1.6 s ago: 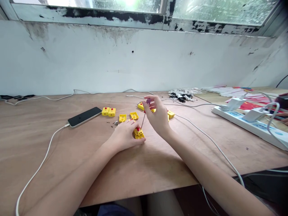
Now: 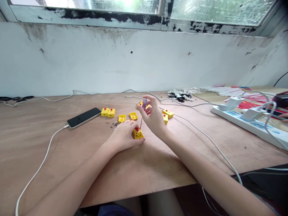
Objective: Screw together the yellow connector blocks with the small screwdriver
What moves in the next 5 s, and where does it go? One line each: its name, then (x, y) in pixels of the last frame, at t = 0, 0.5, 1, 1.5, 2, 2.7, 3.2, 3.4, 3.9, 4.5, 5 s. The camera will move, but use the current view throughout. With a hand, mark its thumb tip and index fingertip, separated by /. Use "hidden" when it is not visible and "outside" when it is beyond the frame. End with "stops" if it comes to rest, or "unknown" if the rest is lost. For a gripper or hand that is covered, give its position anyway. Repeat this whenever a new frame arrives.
right hand: (139, 106)/(143, 98) (144, 104)/(144, 95) (141, 104)/(142, 98) (144, 104)/(144, 97) (145, 102)/(143, 99) (146, 103)/(144, 97) (143, 104)/(143, 97) (145, 104)/(146, 98) (141, 105)/(144, 99) (143, 104)/(144, 97) (144, 105)/(143, 96)

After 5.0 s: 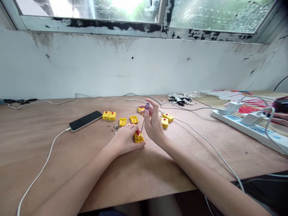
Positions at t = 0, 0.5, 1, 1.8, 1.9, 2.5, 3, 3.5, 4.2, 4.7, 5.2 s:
left hand: (144, 143)/(138, 136) (144, 143)/(138, 137) (144, 143)/(139, 137) (144, 142)/(139, 137) (145, 143)/(138, 137) (144, 143)/(139, 137) (143, 138)/(141, 135) (139, 137)/(138, 138) (134, 134)/(134, 136) (135, 131)/(133, 134) (134, 123)/(130, 126)
right hand: (145, 110)/(144, 101) (141, 109)/(143, 103) (143, 109)/(142, 101) (143, 107)/(144, 101) (147, 106)/(146, 102) (141, 110)/(143, 101) (150, 103)/(151, 100) (144, 108)/(144, 103) (142, 110)/(141, 105) (141, 110)/(140, 105) (140, 111)/(139, 106)

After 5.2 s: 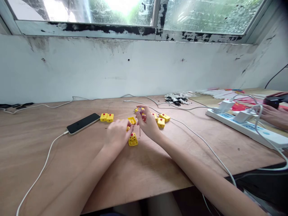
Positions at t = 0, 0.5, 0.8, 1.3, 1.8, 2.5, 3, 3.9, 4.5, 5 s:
small screwdriver with purple handle: (141, 119) (147, 113) (145, 118) (144, 123) (138, 132) (140, 131) (140, 132) (139, 132) (139, 132) (142, 130)
left hand: (131, 124)/(127, 127) (111, 120)/(111, 119) (119, 122)/(118, 121) (136, 145)/(133, 135) (132, 144)/(128, 134) (126, 132)/(127, 132) (135, 144)/(133, 133) (138, 145)/(131, 135) stops
right hand: (137, 112)/(136, 108) (142, 110)/(146, 107) (142, 116)/(145, 116) (146, 125)/(143, 124) (133, 139)/(130, 134) (136, 138)/(133, 133) (133, 138)/(134, 134) (134, 139)/(135, 136) (133, 140)/(131, 134) (132, 134)/(132, 130)

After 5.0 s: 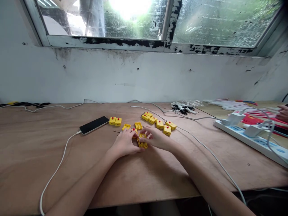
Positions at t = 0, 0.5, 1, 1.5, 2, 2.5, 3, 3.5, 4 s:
open yellow connector block with red button: (142, 142) (142, 142) (142, 142) (142, 142) (147, 135) (144, 138) stops
open yellow connector block with red button: (134, 131) (134, 131) (134, 131) (136, 133) (138, 137) (138, 138) (137, 140) stops
small yellow inner plate: (142, 137) (149, 125) stops
small yellow inner plate: hidden hidden hidden hidden hidden (140, 137) (151, 121) (149, 127) (145, 128)
left hand: (145, 150)/(138, 141) (145, 150)/(139, 141) (145, 150)/(139, 141) (144, 146)/(141, 139) (138, 141)/(138, 135) (140, 146)/(135, 139) stops
right hand: (139, 139)/(139, 135) (147, 124)/(148, 123) (146, 128)/(142, 123) (142, 140)/(140, 138) (143, 137)/(140, 132) (137, 141)/(135, 137) (148, 123)/(149, 120) (149, 129)/(146, 125) (147, 128)/(144, 127)

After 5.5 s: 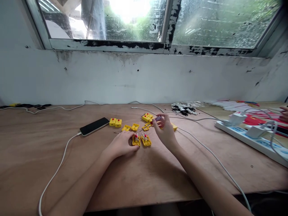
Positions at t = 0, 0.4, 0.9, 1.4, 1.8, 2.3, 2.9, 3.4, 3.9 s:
small screwdriver with purple handle: (155, 121) (154, 128) (143, 131) hidden hidden hidden (152, 135) stops
open yellow connector block with red button: (146, 140) (146, 140) (146, 138) (145, 143) (146, 141) (146, 141) (139, 142) (136, 143) (137, 143)
open yellow connector block with red button: (136, 140) (134, 140) (131, 142) (132, 146) stops
left hand: (138, 147)/(137, 138) (138, 145)/(137, 137) (130, 147)/(136, 137) (138, 151)/(137, 139) (138, 152)/(137, 139) (133, 152)/(129, 142) (133, 151)/(130, 145) stops
right hand: (152, 119)/(156, 117) (151, 126)/(154, 126) (142, 136)/(138, 136) (140, 143)/(139, 146) (142, 139)/(141, 143) (141, 141)/(139, 143) (138, 140)/(136, 144) (133, 140)/(131, 144) (133, 140)/(132, 143)

